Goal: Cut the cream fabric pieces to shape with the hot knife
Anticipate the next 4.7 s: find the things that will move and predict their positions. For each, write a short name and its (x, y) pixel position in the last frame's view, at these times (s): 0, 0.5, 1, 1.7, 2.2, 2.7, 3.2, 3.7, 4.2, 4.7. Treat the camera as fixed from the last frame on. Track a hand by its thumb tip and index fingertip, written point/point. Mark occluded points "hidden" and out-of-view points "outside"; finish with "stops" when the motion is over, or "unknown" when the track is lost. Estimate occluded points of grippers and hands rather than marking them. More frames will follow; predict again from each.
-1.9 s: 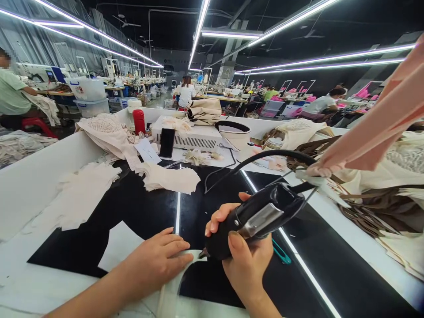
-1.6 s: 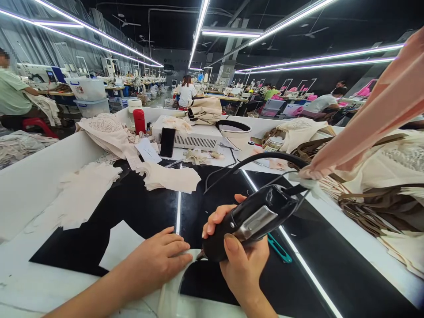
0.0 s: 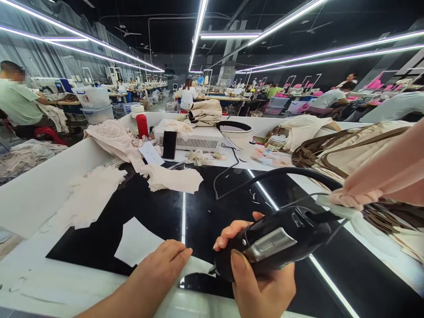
black hot knife: (272, 242) (272, 246) (273, 248) (280, 257) (254, 230) (250, 226) (240, 219) (237, 218) (244, 230) (252, 238)
left hand: (171, 267)/(193, 256) (170, 271)/(189, 267) (173, 267)/(188, 266) outside/(198, 276) outside/(198, 278) outside/(198, 279) outside/(200, 280) outside/(197, 281) (183, 296)/(184, 271) (184, 308)/(188, 277)
right hand: (232, 246)/(253, 222) (230, 248)/(253, 226) (229, 250)/(254, 230) (229, 257)/(260, 233) (223, 236)/(244, 212) (217, 232)/(238, 211) (208, 227)/(225, 209) (207, 227)/(219, 220) (208, 238)/(232, 213) (210, 242)/(235, 219)

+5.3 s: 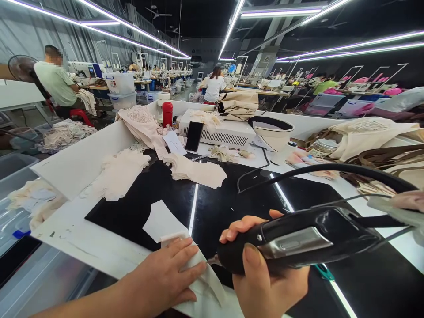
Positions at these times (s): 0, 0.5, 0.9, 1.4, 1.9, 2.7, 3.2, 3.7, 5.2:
black hot knife: (295, 242) (281, 228) (276, 225) (267, 219) (309, 226) (294, 238) (289, 234) (288, 234) (298, 238)
cream fabric piece: (176, 236) (177, 236) (176, 236) (176, 236) (176, 227) (182, 231) (183, 231) (179, 234) (173, 232)
left hand: (194, 310)/(203, 270) (197, 313)/(205, 271) (196, 311)/(203, 271) (196, 312)/(204, 270) (196, 266)/(197, 237) (178, 243)/(185, 233) (177, 249)/(183, 232) (206, 271)/(206, 275) (191, 264)/(201, 264)
right hand: (243, 238)/(271, 219) (238, 229)/(262, 208) (236, 224)/(258, 206) (231, 220)/(251, 203) (264, 225)/(284, 206) (253, 240)/(273, 217) (250, 236)/(269, 213) (249, 236)/(268, 213) (252, 243)/(269, 216)

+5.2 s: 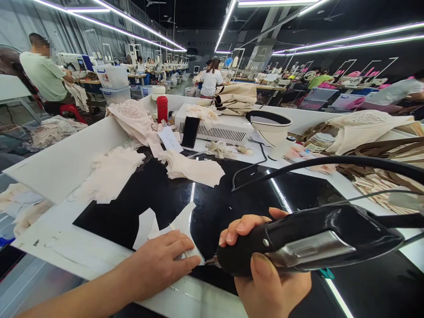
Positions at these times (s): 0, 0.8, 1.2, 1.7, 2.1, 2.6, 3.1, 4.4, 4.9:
black hot knife: (305, 244) (281, 223) (275, 215) (260, 214) (265, 223) (262, 223) (259, 224) (249, 210) (244, 207)
cream fabric piece: (170, 232) (170, 231) (171, 229) (171, 235) (176, 261) (174, 257) (174, 258) (177, 249) (177, 249)
left hand: (189, 266)/(199, 265) (189, 264)/(201, 266) (188, 264)/(200, 265) (193, 276)/(201, 265) (184, 251)/(189, 250) (177, 246)/(185, 240) (176, 261)/(188, 247) (175, 273)/(192, 254) (175, 275)/(191, 255)
right hand: (254, 250)/(271, 218) (239, 227)/(257, 204) (239, 218)/(256, 197) (227, 220)/(245, 200) (231, 229)/(248, 205) (226, 230)/(241, 216) (222, 229)/(238, 213) (216, 216)/(232, 203) (211, 211)/(230, 198)

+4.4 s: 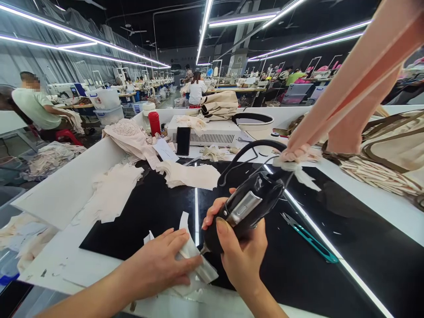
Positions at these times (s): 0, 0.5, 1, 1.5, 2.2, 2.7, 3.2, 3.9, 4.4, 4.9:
black hot knife: (242, 208) (239, 205) (234, 200) (234, 200) (238, 202) (239, 201) (233, 196) (232, 190) (226, 187) (259, 177)
left hand: (187, 288)/(201, 263) (187, 289)/(200, 265) (190, 287)/(203, 264) (183, 258)/(190, 246) (181, 248)/(191, 246) (183, 258)/(193, 249) (183, 262)/(193, 251) (187, 265)/(195, 253) (182, 261)/(194, 251) (194, 255)/(197, 251)
right hand: (215, 218)/(227, 203) (209, 214)/(225, 199) (207, 210)/(222, 196) (207, 211)/(221, 198) (209, 211)/(224, 197) (209, 212)/(220, 201) (206, 205)/(216, 198) (204, 198)/(214, 194) (200, 197)/(213, 189) (235, 198)/(241, 182)

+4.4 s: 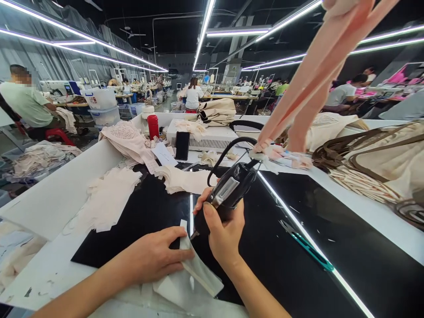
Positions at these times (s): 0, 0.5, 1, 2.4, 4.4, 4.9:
black hot knife: (227, 194) (263, 185) (284, 187) stops
cream fabric piece: (185, 278) (185, 280) (212, 266) (192, 170) (124, 195) (126, 196)
left hand: (181, 270)/(193, 259) (193, 263)/(195, 259) (209, 236)/(196, 237) (176, 159)/(170, 162) (128, 186)/(123, 183) (129, 181)/(124, 178)
right hand: (202, 204)/(215, 196) (237, 206)/(242, 189) (223, 259)/(218, 234) (201, 173)/(199, 174) unknown

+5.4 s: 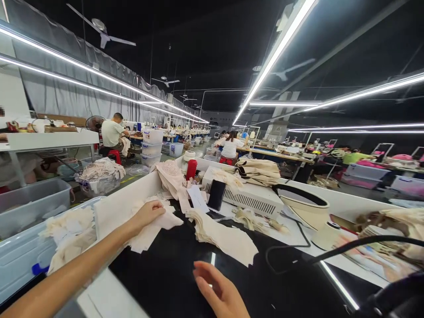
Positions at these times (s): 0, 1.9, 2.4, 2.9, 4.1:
black hot knife: (359, 299) (359, 299) (359, 299) (359, 299) (299, 275)

